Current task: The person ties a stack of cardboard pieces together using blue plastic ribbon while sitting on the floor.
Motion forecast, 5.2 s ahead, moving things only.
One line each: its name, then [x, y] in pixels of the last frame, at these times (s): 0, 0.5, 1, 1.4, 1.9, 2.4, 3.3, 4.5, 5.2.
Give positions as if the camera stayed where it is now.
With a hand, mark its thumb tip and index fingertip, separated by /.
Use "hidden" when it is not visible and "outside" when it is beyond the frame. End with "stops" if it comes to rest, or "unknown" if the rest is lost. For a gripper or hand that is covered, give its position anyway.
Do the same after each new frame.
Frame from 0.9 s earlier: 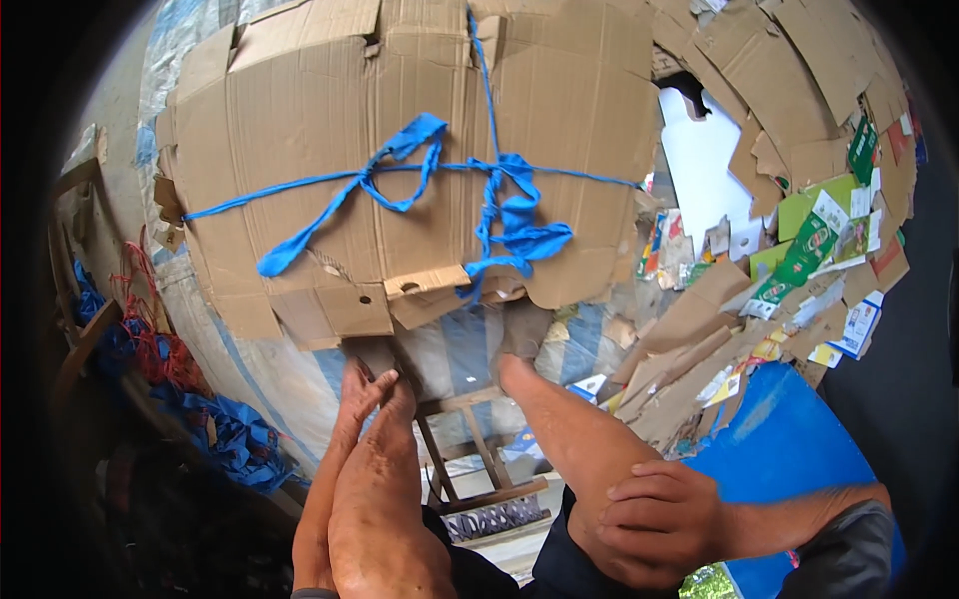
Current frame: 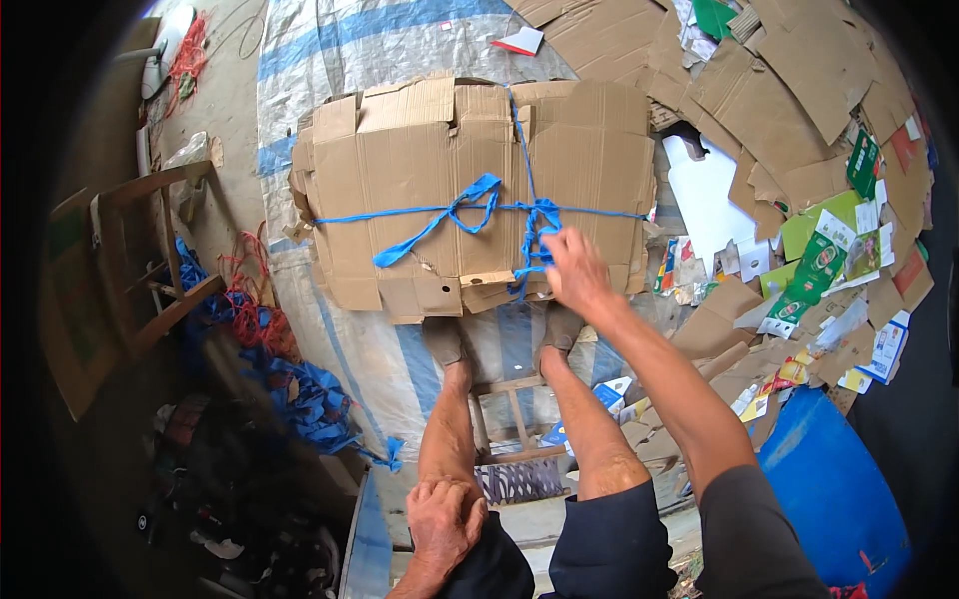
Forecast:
cardboard bundle tied with blue ribbon: [477, 198] [461, 196] [471, 200] [492, 237] [724, 482] [792, 511] [658, 567] [547, 580] [524, 560]
left hand: [481, 506]/[469, 493] [471, 469]/[460, 460] [474, 469]/[465, 459] [468, 469]/[462, 458] [446, 475]/[443, 463] [351, 509]/[348, 499] [254, 487]/[249, 474] [337, 177]/[327, 172] [739, 259]/[723, 236]
right hand: [557, 271]/[548, 247] [536, 216]/[535, 203] [523, 229]/[534, 230] [488, 260]/[505, 264] [662, 419]/[675, 429] [768, 496]/[769, 509] [653, 586]/[644, 593] outside [509, 589]/[494, 591]

